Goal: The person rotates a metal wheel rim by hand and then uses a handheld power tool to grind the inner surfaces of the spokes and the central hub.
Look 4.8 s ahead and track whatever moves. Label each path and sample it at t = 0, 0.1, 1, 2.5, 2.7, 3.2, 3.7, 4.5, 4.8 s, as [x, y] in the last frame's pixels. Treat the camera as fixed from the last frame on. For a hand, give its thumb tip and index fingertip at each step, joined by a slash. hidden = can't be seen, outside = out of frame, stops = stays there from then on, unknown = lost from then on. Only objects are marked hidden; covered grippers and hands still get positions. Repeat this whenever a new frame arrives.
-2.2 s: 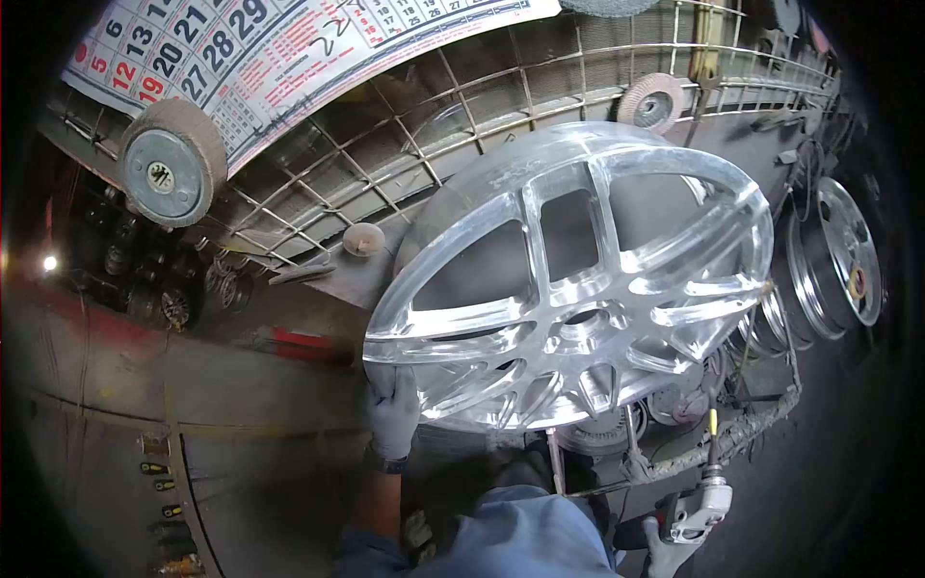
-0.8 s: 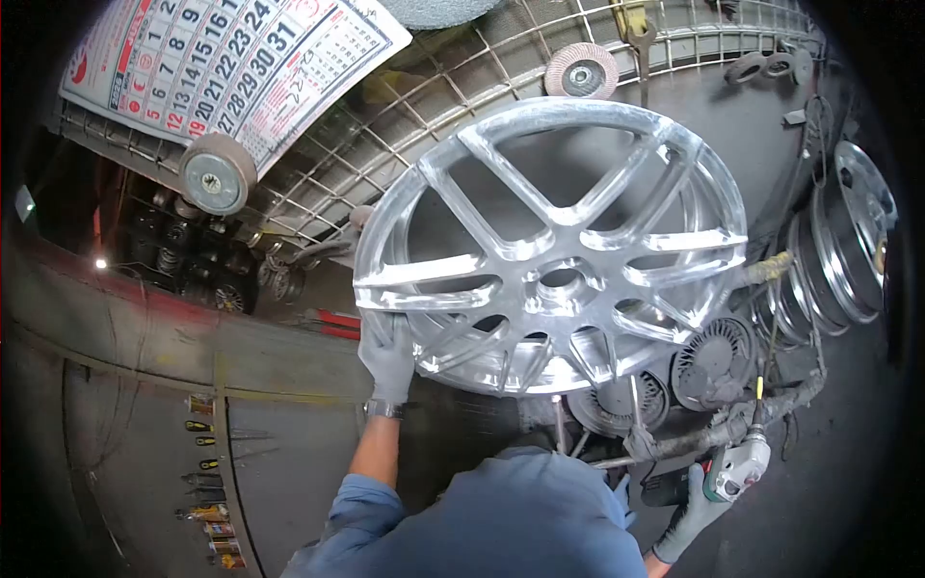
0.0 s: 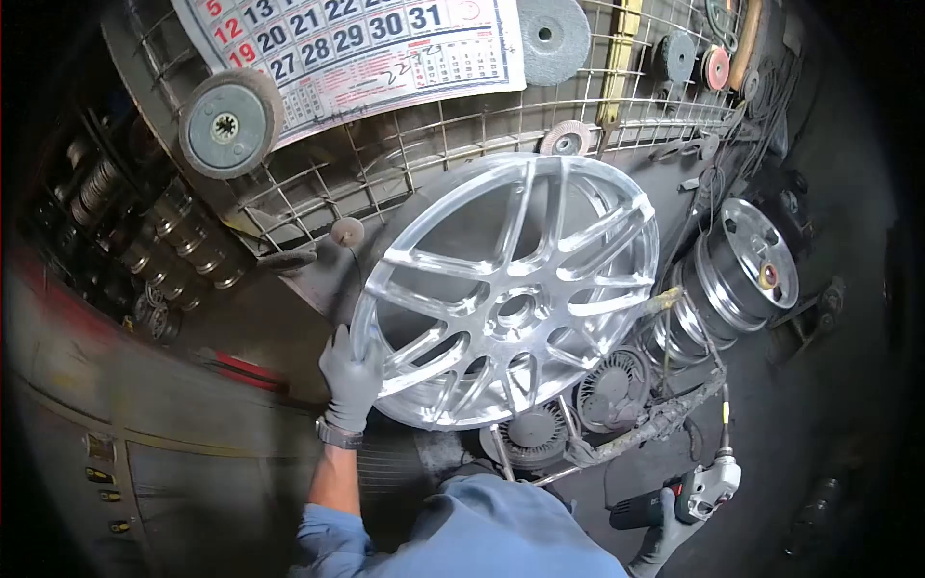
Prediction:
handheld grinder with long bit: [699, 491] [698, 494] [664, 502] [656, 425] [674, 376] [694, 315] [692, 304] stops
left hand: [372, 336]/[356, 342] [373, 323]/[356, 329] [390, 308]/[366, 270] [355, 391]/[323, 356] [577, 419]/[573, 329] [690, 372]/[680, 289] [692, 356]/[682, 283] stops
right hand: [666, 494]/[708, 479] [658, 499]/[700, 480] [620, 507]/[670, 488] [608, 434]/[656, 400] [624, 399]/[657, 359] unknown

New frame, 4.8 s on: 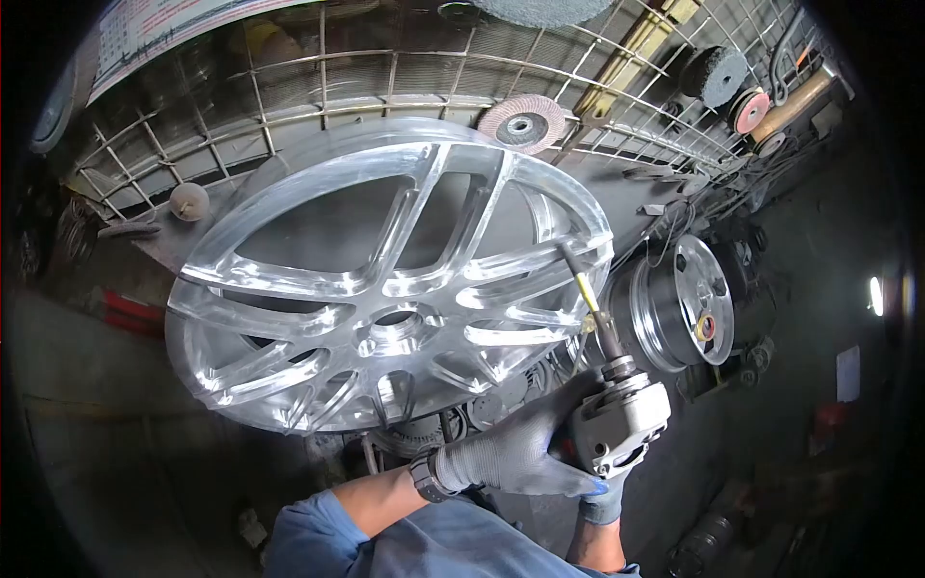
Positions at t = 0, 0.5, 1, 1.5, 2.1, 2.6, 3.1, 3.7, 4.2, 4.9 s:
handheld grinder with long bit: [619, 418] [555, 434] [617, 417] [593, 423] [634, 418] [632, 419] [628, 410] [609, 416] [571, 431] [581, 428]
left hand: [596, 486]/[613, 378] [544, 507]/[551, 388] [599, 484]/[610, 374] [585, 493]/[586, 385] [617, 489]/[629, 380] [614, 493]/[629, 370] [613, 489]/[617, 362] [600, 485]/[595, 381] [564, 508]/[572, 385] [573, 466]/[564, 405]

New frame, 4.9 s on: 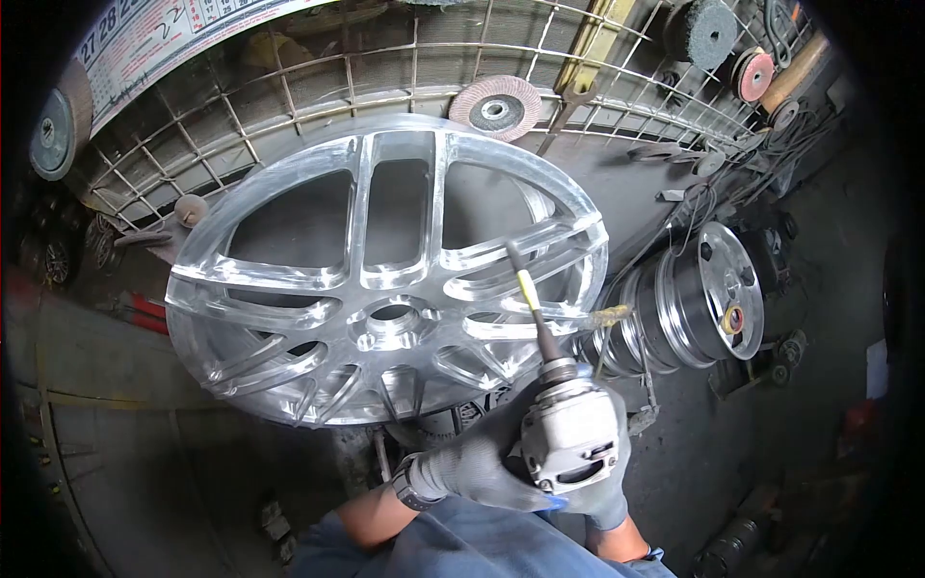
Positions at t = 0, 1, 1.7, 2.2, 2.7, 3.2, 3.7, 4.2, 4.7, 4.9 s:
handheld grinder with long bit: [569, 429] [598, 422] [617, 416] [625, 412] [589, 424] [605, 424] [607, 416] [614, 418] [600, 422] [604, 424]
left hand: [550, 471]/[560, 403] [589, 452]/[586, 385] [610, 479]/[623, 371] [617, 486]/[625, 376] [574, 445]/[579, 406] [600, 500]/[602, 379] [595, 495]/[593, 376] [600, 507]/[601, 367] [586, 511]/[588, 372] [591, 511]/[593, 373]
right hand: [522, 473]/[582, 389] [551, 460]/[593, 388] [564, 452]/[607, 380] [569, 454]/[610, 387] [548, 470]/[589, 391] [558, 462]/[597, 394] [560, 464]/[610, 386] [565, 473]/[625, 393] [552, 480]/[609, 391] [551, 482]/[610, 393]

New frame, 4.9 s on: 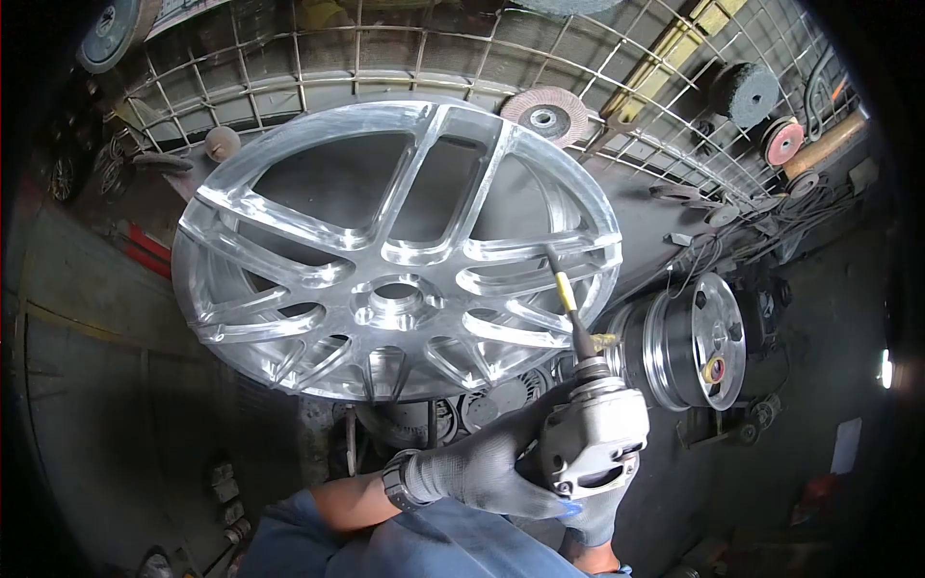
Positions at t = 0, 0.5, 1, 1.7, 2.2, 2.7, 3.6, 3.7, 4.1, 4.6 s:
handheld grinder with long bit: [594, 432] [583, 431] [547, 431] [576, 421] [517, 421] [561, 429] [594, 425] [581, 427] [531, 428] [593, 431]
left hand: [572, 514]/[591, 381] [559, 513]/[577, 380] [534, 509]/[539, 399] [551, 482]/[568, 399] [490, 475]/[516, 406] [545, 505]/[556, 385] [566, 502]/[583, 375] [554, 506]/[572, 378] [510, 506]/[522, 390] [574, 499]/[591, 379]
right hand: [533, 482]/[601, 405] [521, 482]/[591, 401] [503, 486]/[560, 400] [520, 470]/[587, 398] [472, 466]/[527, 392] [507, 477]/[569, 399] [543, 467]/[606, 402] [521, 473]/[585, 405] [484, 473]/[537, 398] [531, 467]/[591, 402]

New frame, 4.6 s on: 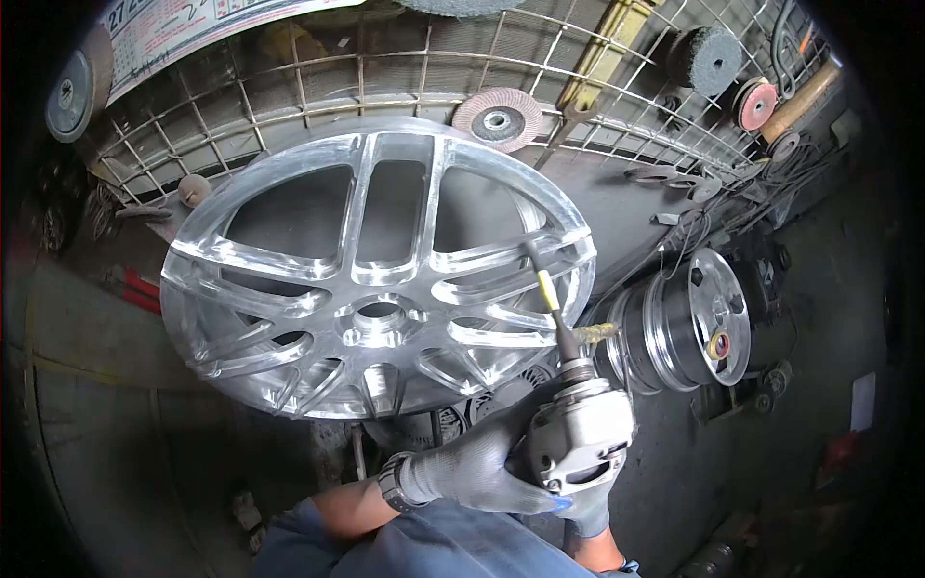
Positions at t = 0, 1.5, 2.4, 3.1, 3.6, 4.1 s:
handheld grinder with long bit: [580, 431] [578, 428] [553, 437] [540, 440] [584, 425] [519, 429]
left hand: [562, 502]/[571, 379] [557, 507]/[569, 376] [537, 455]/[546, 419] [519, 463]/[535, 424] [559, 503]/[572, 376] [496, 484]/[518, 414]
right hand: [522, 471]/[579, 401] [525, 468]/[580, 401] [509, 477]/[553, 409] [492, 481]/[546, 408] [524, 464]/[587, 402] [474, 478]/[525, 400]

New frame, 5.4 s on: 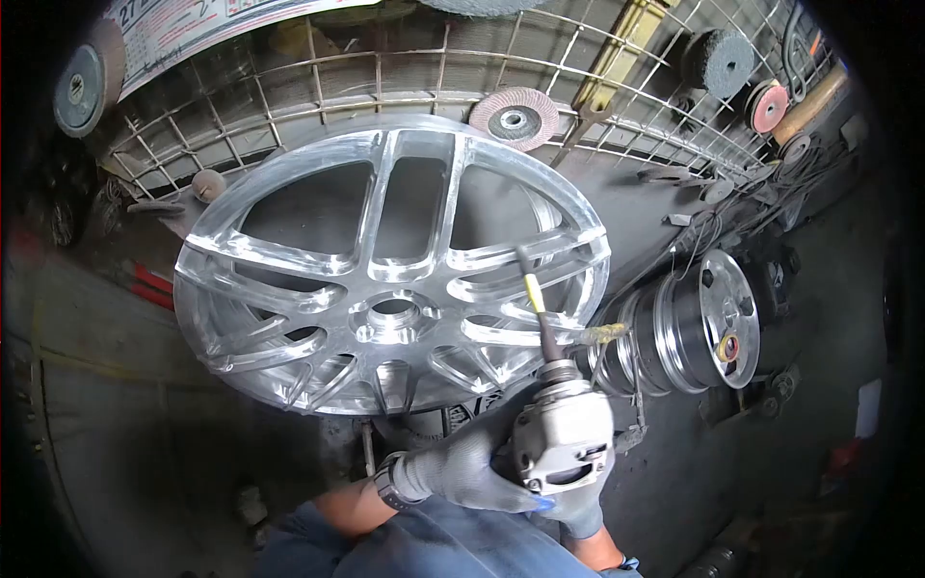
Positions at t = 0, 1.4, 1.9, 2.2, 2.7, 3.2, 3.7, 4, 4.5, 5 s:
handheld grinder with long bit: [561, 432] [509, 431] [548, 435] [501, 433] [524, 437] [624, 444] [614, 414] [632, 414] stops
left hand: [545, 505]/[552, 386] [496, 484]/[502, 418] [532, 512]/[545, 389] [462, 429]/[505, 420] [511, 475]/[517, 419] [588, 505]/[614, 398] [604, 485]/[610, 386] [621, 486]/[624, 383] [626, 486]/[626, 382] [618, 489]/[618, 390]
right hand: [510, 476]/[570, 402] [466, 470]/[515, 395] [495, 472]/[550, 407] [459, 470]/[511, 399] [481, 472]/[538, 401] [550, 464]/[600, 411] [549, 456]/[597, 405] [567, 452]/[610, 402] stops

